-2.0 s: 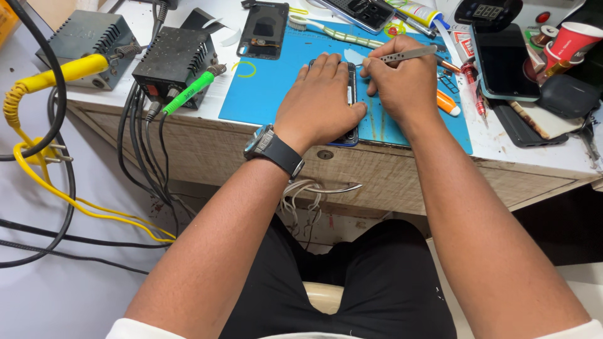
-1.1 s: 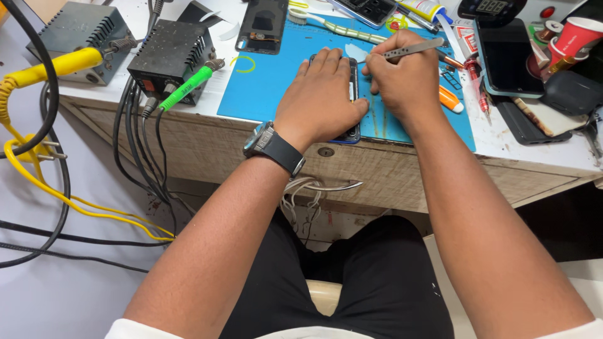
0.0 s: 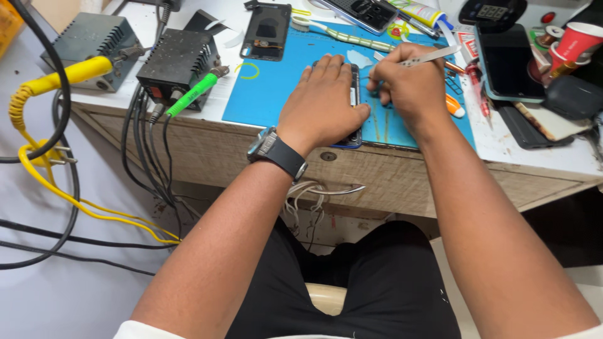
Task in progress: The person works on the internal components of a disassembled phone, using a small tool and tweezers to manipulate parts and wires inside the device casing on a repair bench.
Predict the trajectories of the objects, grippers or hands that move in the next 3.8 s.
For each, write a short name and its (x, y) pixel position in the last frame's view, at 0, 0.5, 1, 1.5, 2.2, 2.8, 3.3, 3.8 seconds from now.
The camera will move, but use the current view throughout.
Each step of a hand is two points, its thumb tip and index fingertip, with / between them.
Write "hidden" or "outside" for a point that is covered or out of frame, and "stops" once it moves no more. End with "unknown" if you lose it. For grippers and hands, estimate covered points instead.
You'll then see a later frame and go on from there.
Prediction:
perforated metal tweezers: (414, 62) (412, 55) (430, 51) (420, 54) (418, 55) stops
left hand: (364, 106)/(344, 60) (367, 107)/(346, 60) (368, 107)/(348, 60) (361, 65)/(361, 60) (368, 74)/(368, 56) (364, 38)/(358, 50) (357, 46)/(356, 46) (356, 64)/(357, 64)
right hand: (375, 65)/(379, 69) (371, 65)/(376, 69) (397, 36)/(396, 44) (396, 36)/(391, 47) (395, 38)/(391, 48) (394, 42)/(391, 49) stops

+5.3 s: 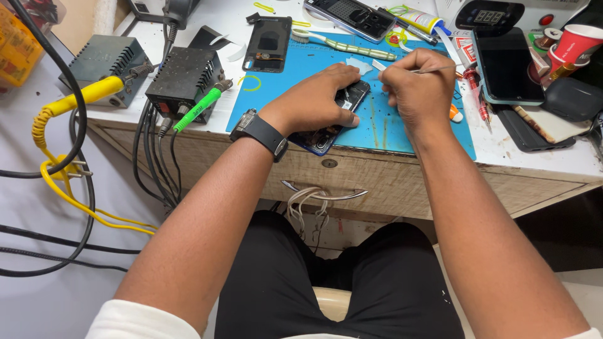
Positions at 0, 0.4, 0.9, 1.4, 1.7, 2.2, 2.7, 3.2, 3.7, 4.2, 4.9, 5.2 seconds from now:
opened blue smartphone: (330, 111) (332, 110) (332, 111) (333, 111) (334, 111) (333, 111) (316, 102) (307, 99) stops
perforated metal tweezers: (419, 72) (418, 70) (420, 67) (429, 63) (422, 66) (418, 72) (432, 67) (426, 88) (417, 89) stops
left hand: (354, 122)/(357, 73) (355, 123)/(358, 72) (355, 123)/(357, 72) (355, 122)/(357, 72) (355, 122)/(357, 72) (355, 123)/(357, 71) (321, 116)/(365, 98) (347, 116)/(340, 80) stops
right hand: (381, 71)/(389, 75) (384, 76)/(393, 81) (383, 77)/(389, 77) (391, 69)/(395, 70) (386, 73)/(390, 75) (388, 73)/(378, 67) (396, 57)/(407, 55) (389, 92)/(391, 96) (380, 100)/(383, 102) stops

